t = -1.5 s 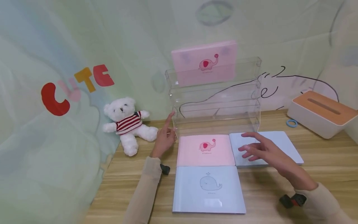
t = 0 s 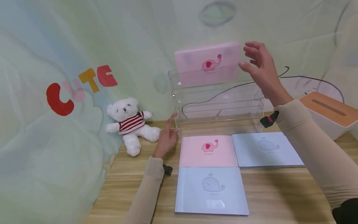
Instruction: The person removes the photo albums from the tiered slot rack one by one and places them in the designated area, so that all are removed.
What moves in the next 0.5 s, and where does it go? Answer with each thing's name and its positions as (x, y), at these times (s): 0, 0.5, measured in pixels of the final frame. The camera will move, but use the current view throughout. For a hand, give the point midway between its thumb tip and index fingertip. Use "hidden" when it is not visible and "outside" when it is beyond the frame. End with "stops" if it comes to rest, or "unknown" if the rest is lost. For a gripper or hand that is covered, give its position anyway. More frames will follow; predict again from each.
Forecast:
right hand: (235, 53) (232, 43)

